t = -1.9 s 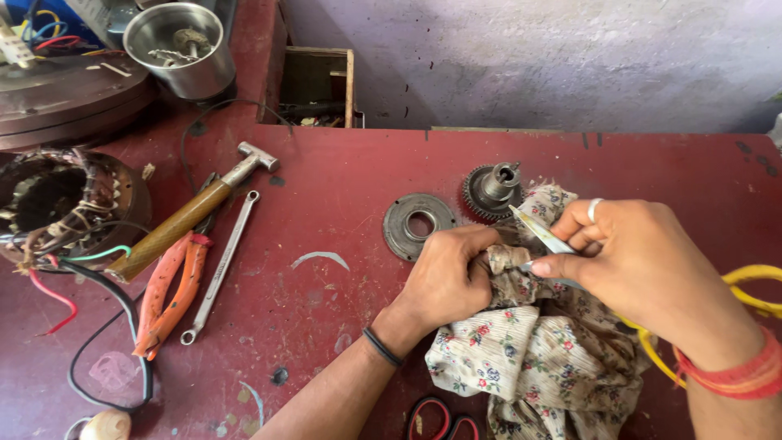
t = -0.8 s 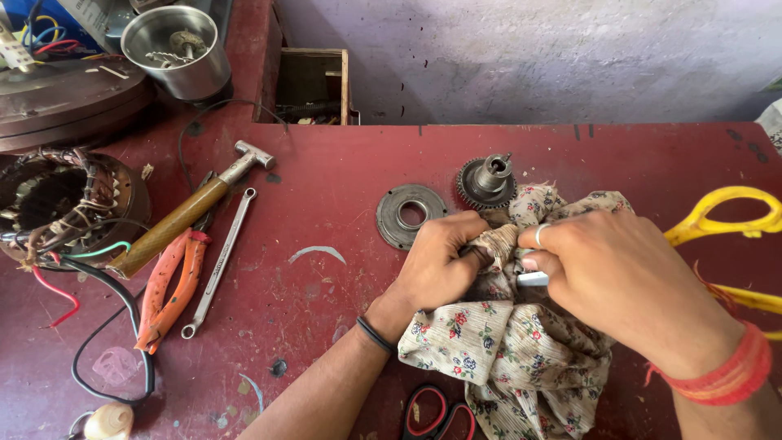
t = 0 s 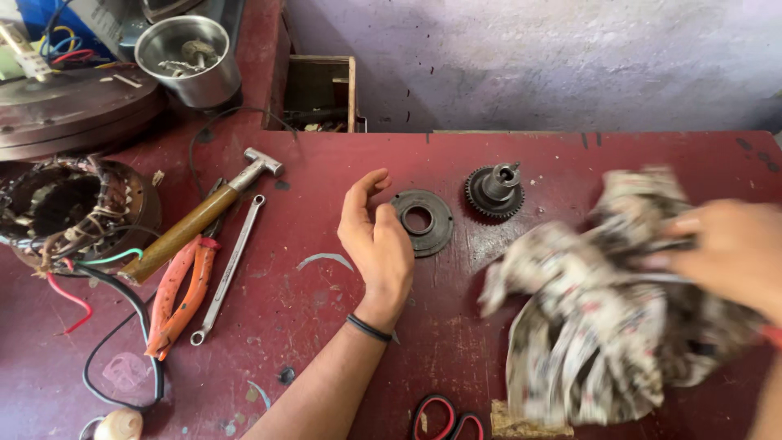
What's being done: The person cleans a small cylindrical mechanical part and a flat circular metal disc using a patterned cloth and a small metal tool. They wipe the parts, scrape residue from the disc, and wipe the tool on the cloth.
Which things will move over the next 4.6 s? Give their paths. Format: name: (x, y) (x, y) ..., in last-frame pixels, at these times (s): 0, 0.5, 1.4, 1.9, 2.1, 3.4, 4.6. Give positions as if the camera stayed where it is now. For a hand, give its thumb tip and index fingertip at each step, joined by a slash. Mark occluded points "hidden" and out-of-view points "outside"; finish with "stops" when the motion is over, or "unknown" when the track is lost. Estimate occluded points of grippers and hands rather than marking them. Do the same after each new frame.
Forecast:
floral patterned cloth: (611, 306) (655, 283) stops
yellow-handled scissors: (721, 263) (595, 255) (560, 249) (561, 250) (556, 265) (559, 265) (550, 266)
left hand: (381, 210)/(383, 172) (438, 229)/(439, 178) (419, 220)/(438, 180) (420, 216)/(440, 186) (420, 215)/(440, 186) (416, 218)/(438, 192) (406, 200)/(411, 178)
right hand: (637, 245)/(634, 235) (499, 235)/(489, 221) (482, 239)/(458, 220) (482, 247)/(461, 229) (481, 254)/(462, 234) (479, 264)/(461, 244) (469, 260)/(454, 242)

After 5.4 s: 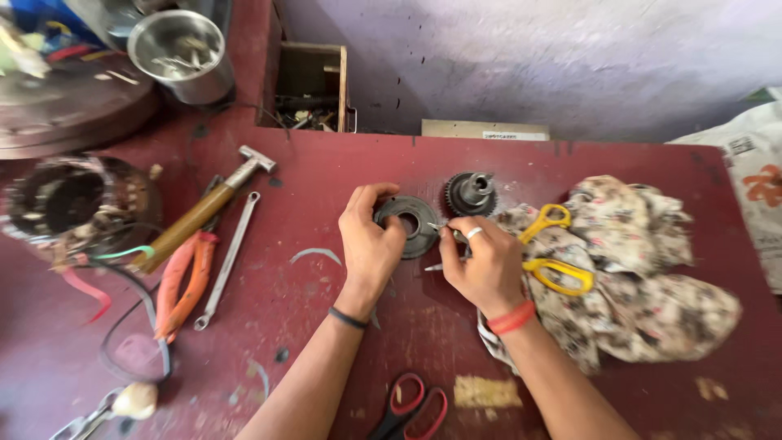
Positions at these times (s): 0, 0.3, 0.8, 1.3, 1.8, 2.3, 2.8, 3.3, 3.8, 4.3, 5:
yellow-handled scissors: (522, 251) (507, 258) (514, 262) (514, 260) (521, 248) (529, 252) (525, 262) (527, 262) (525, 263) (527, 271) (528, 255)
flat circular metal disc: (406, 226) (400, 227) (413, 240) (405, 247) (410, 247) (414, 245) (415, 245) (414, 243) stops
left hand: (386, 216)/(393, 188) (416, 239)/(390, 194) (408, 250)/(417, 206) (408, 259)/(410, 210) (412, 256)/(415, 215) stops
right hand: (447, 229)/(452, 227) (436, 227)/(442, 226) (438, 232)/(443, 232) (441, 241)/(437, 240) (453, 240)/(443, 238) (459, 240)/(449, 238) (454, 251)/(452, 246) (451, 241)/(448, 237) stops

